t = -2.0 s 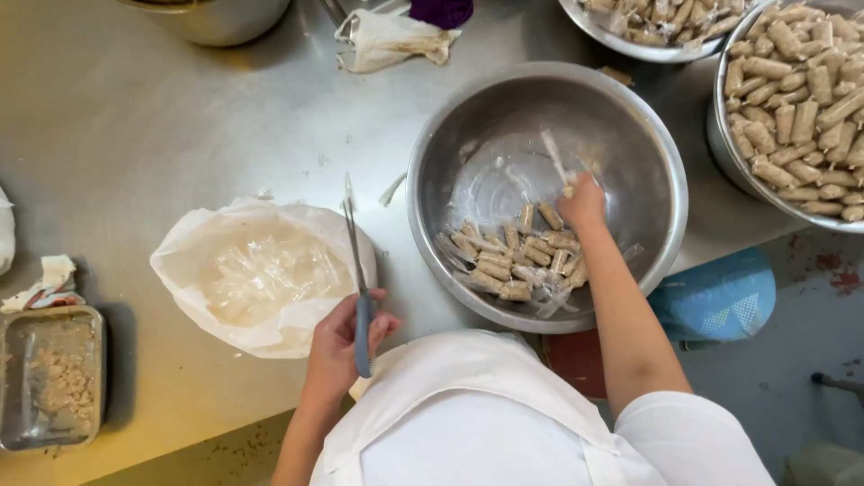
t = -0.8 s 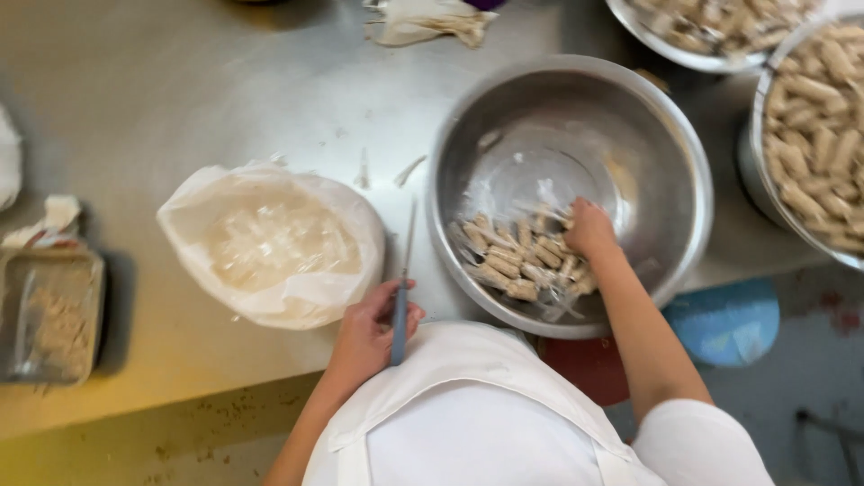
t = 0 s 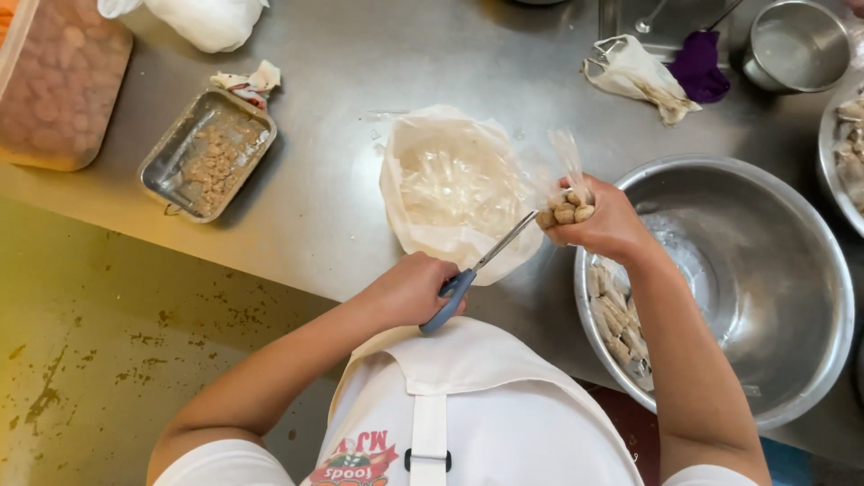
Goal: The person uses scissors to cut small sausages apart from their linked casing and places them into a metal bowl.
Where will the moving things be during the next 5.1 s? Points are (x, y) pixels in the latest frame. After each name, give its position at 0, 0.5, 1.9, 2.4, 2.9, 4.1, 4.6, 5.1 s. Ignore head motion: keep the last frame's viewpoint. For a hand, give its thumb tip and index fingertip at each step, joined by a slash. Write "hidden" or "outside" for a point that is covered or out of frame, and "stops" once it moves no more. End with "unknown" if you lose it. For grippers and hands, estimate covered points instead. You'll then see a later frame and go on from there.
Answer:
gray-handled scissors: (473, 271) (448, 265) (435, 255) (430, 258) (461, 154) (485, 183) (520, 166) (458, 170)
bunch of small cased sausages: (566, 209) (526, 210) (495, 222) (498, 224) (507, 212) (563, 171) (520, 175) (547, 175)
left hand: (466, 304)/(452, 297) (435, 299)/(425, 290) (432, 290)/(428, 298) (421, 295)/(416, 292) (457, 205)/(456, 151) (463, 224)/(475, 181) (485, 194)/(504, 149) (455, 211)/(451, 175)
right hand: (552, 240)/(559, 196) (514, 236)/(518, 193) (496, 242)/(495, 187) (499, 245)/(494, 195) (515, 213)/(492, 170) (589, 149)/(574, 134) (522, 180)/(517, 163) (554, 162)/(554, 142)

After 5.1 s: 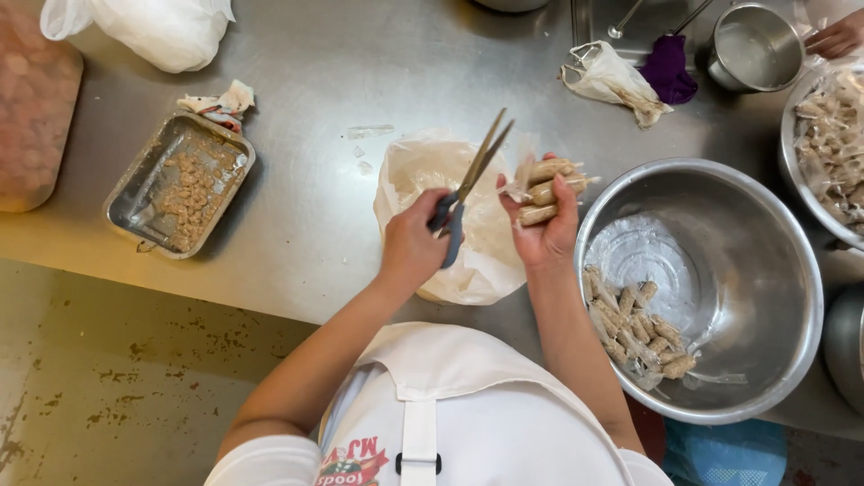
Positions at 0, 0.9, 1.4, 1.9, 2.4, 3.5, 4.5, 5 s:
gray-handled scissors: (462, 193) (464, 278) (442, 273) (424, 269) (415, 257) (399, 254) (401, 250) (509, 216)
bunch of small cased sausages: (548, 190) (539, 193) (506, 202) (508, 199) (502, 207) (497, 217) (581, 228) hidden
left hand: (462, 234)/(455, 198) (470, 309)/(465, 319) (447, 303)/(441, 313) (421, 305)/(415, 313) (413, 288)/(408, 298) (399, 277)/(398, 293) (411, 276)/(404, 286) (519, 240)/(514, 246)
right hand: (555, 178)/(552, 157) (554, 179)/(550, 162) (516, 190)/(520, 172) (518, 185)/(522, 172) (514, 195)/(524, 183) (484, 200)/(515, 194) (560, 234)/(582, 216) outside

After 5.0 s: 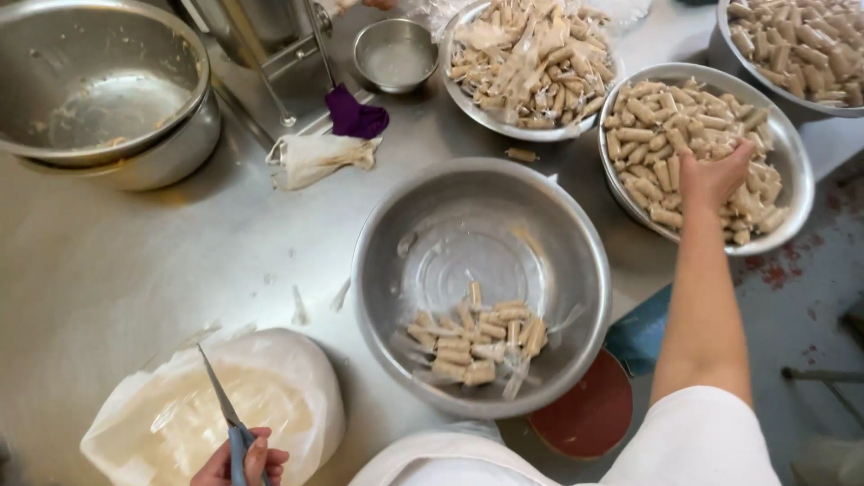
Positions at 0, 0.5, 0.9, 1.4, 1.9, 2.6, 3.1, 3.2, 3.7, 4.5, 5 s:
gray-handled scissors: (235, 424) (167, 444) (106, 461) (51, 444) (162, 363) (47, 450) outside outside (182, 460) (234, 453) (255, 456)
bunch of small cased sausages: hidden hidden hidden hidden hidden hidden (474, 279) (483, 246) (511, 304) (520, 299) (516, 288)
right hand: (683, 152)/(732, 140) (685, 132)/(701, 112) (556, 160)/(571, 129) (217, 434)/(196, 421) (254, 465)/(239, 435) (235, 430)/(204, 410) (474, 280)/(489, 269) (483, 258)/(494, 243) (517, 312)/(504, 298) (540, 313)/(509, 289) (532, 304)/(514, 278)

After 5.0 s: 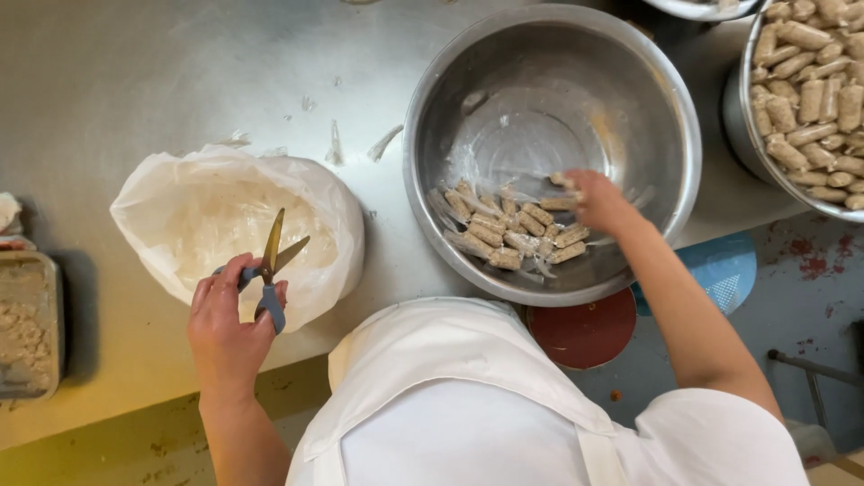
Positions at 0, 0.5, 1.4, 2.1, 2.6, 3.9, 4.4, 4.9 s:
gray-handled scissors: (267, 271) (273, 280) (282, 288) (287, 346) (254, 333) (215, 346) (210, 341) (205, 349)
bunch of small cased sausages: (564, 190) (554, 174) (545, 193) (501, 165) (301, 215) (283, 230) (272, 247) (286, 235)
left hand: (280, 282)/(250, 260) (286, 289)/(260, 271) (293, 297)/(265, 271) (316, 354)/(302, 328) (266, 379)/(261, 366) (226, 386)/(235, 383) (219, 376)/(232, 372) (215, 377)/(233, 389)
right hand: (576, 211)/(566, 178) (564, 193)/(565, 172) (537, 215)/(543, 187) (489, 201)/(500, 168) (311, 254)/(283, 206) (300, 229)/(254, 200) (286, 228)/(237, 216) (301, 219)/(265, 208)

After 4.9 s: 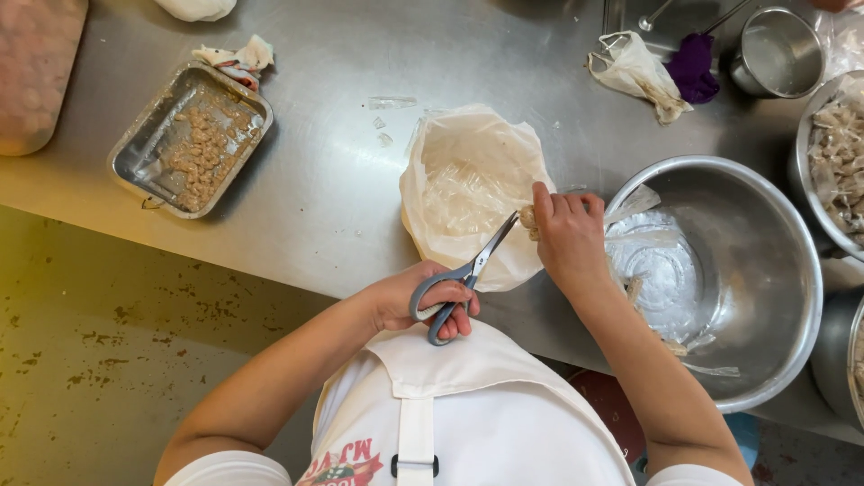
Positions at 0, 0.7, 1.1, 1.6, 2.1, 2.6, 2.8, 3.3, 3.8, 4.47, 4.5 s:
gray-handled scissors: (474, 269) (461, 257) (515, 272) (507, 262) (497, 268) (492, 259) (488, 257) (482, 250) (469, 247) (457, 219) (461, 216)
bunch of small cased sausages: (531, 220) (577, 184) (600, 160) (575, 177) (568, 185) (557, 188) (554, 189) (552, 192) (542, 201) (645, 253) (665, 264)
left hand: (472, 294)/(472, 312) (466, 289)/(468, 305) (519, 308)/(515, 322) (513, 293)/(506, 306) (501, 301)/(497, 311) (495, 294)/(493, 305) (493, 289)/(488, 302) (489, 281)/(486, 296) (472, 277)/(472, 294) (455, 241)/(459, 259) (458, 237)/(462, 255)
right hand: (548, 215)/(538, 193) (560, 201)/(567, 185) (597, 155)/(608, 131) (579, 168)/(582, 147) (570, 177)/(570, 156) (556, 179)/(556, 162) (549, 181)/(553, 169) (548, 180)/(555, 174) (534, 188)/(547, 187) (659, 248)/(653, 239) (681, 259)/(674, 251)

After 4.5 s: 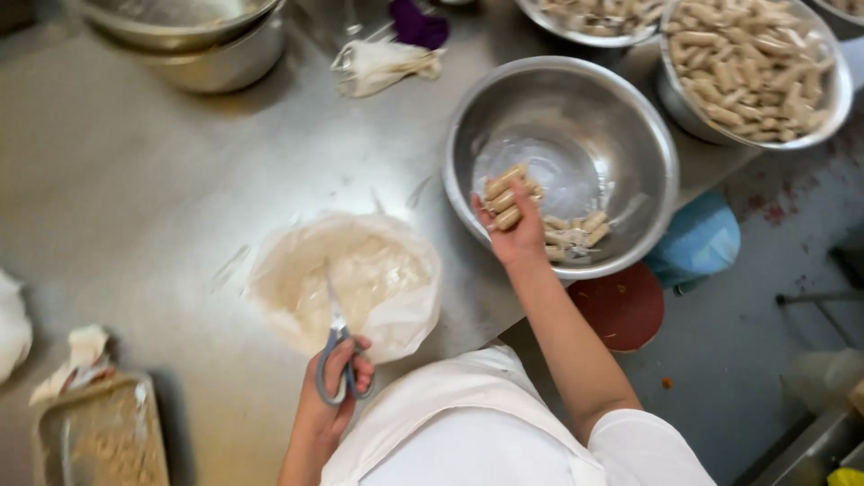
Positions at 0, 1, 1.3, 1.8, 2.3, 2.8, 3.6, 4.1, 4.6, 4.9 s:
gray-handled scissors: (337, 324) (406, 217) (429, 190) (506, 166) (384, 282) (374, 343) (359, 337) (405, 242) (432, 201) (444, 198)
single small cased sausage: hidden hidden (837, 11) (577, 106) (400, 214) (369, 272) (417, 228) hidden hidden hidden
left hand: (350, 342)/(369, 346) (425, 223)/(430, 233) (451, 201)/(455, 214) (527, 170)/(496, 143) (421, 292)/(401, 285) (406, 364)/(399, 356) (383, 344)/(387, 349) (430, 253)/(429, 257) (454, 210)/(451, 217) (464, 206)/(461, 214)
right hand: (514, 186)/(508, 181) (790, 54)/(787, 54) outside (592, 71)/(584, 85) (406, 223)/(387, 218) (377, 277)/(355, 269) (420, 232)/(411, 210) (709, 54)/(750, 38) (782, 3)/outside outside

